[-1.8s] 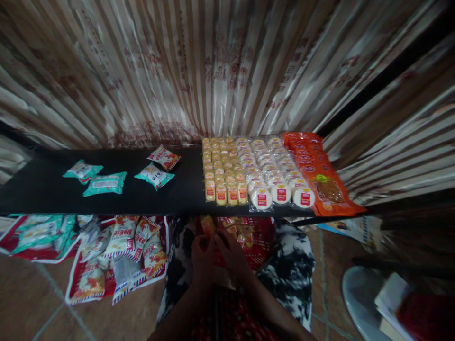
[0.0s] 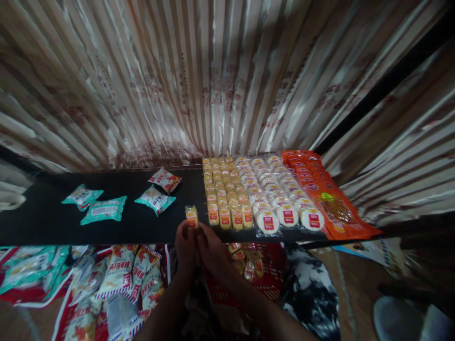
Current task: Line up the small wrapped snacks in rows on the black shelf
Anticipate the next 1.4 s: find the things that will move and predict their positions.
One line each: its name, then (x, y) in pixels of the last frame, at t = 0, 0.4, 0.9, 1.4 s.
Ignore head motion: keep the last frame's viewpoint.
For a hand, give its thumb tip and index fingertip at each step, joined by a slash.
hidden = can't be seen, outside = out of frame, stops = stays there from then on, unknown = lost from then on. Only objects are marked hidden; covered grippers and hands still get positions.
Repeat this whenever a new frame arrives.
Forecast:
small yellow wrapped snack with red label: (191, 217) (192, 207) (192, 188) (194, 174)
left hand: (189, 228)/(189, 222) (187, 215)/(189, 210) (190, 194)/(191, 192) (189, 182)/(193, 179)
right hand: (201, 237)/(195, 224) (195, 223)/(193, 213) (193, 199)/(192, 194) (192, 182)/(190, 179)

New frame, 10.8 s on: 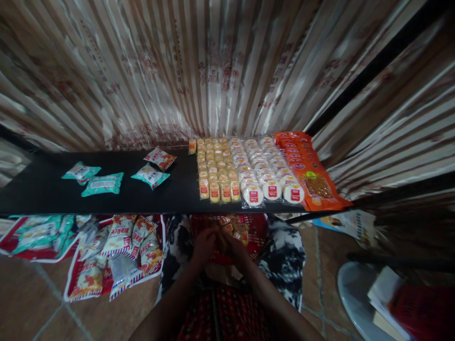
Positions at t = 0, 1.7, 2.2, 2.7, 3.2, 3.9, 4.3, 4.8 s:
small yellow wrapped snack with red label: (220, 241) (220, 243) (221, 240) (221, 240) (220, 239) (216, 237) (214, 235) (210, 227)
left hand: (213, 237)/(219, 233) (211, 240)/(221, 235) (216, 241)/(222, 234) (214, 242)/(219, 233) (215, 243)/(218, 234) (213, 244)/(214, 231) (213, 242)/(214, 231) (207, 241)/(204, 228)

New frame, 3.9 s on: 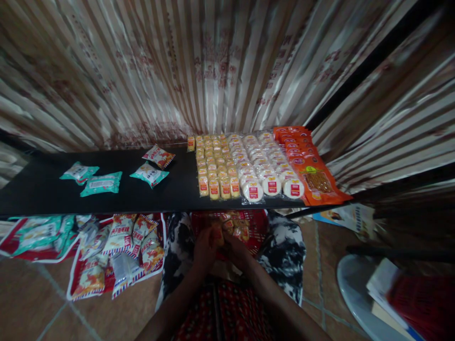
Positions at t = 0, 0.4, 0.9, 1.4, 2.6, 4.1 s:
small yellow wrapped snack with red label: (217, 234) (214, 232) (211, 224) (206, 222) (186, 195) (186, 171)
left hand: (214, 241)/(215, 228) (214, 239)/(214, 228) (208, 238)/(204, 226) (202, 235)/(201, 229) (186, 203)/(184, 202) (181, 180)/(183, 175)
right hand: (220, 232)/(217, 229) (220, 231)/(215, 231) (214, 235)/(211, 227) (208, 232)/(207, 223) (195, 213)/(191, 201) (186, 183)/(186, 177)

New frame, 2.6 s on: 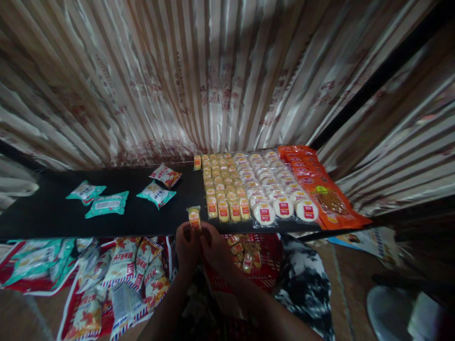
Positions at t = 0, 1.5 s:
small yellow wrapped snack with red label: (194, 218) (192, 191)
left hand: (194, 227)/(191, 225) (188, 200)/(190, 195)
right hand: (204, 238)/(199, 225) (193, 204)/(193, 197)

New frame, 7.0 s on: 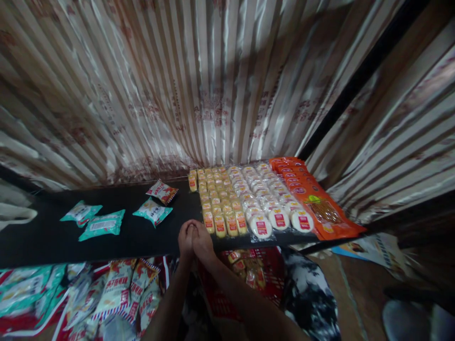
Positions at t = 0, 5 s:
left hand: (191, 228)/(194, 224) (215, 268)/(220, 271)
right hand: (195, 228)/(189, 222) (225, 291)/(216, 288)

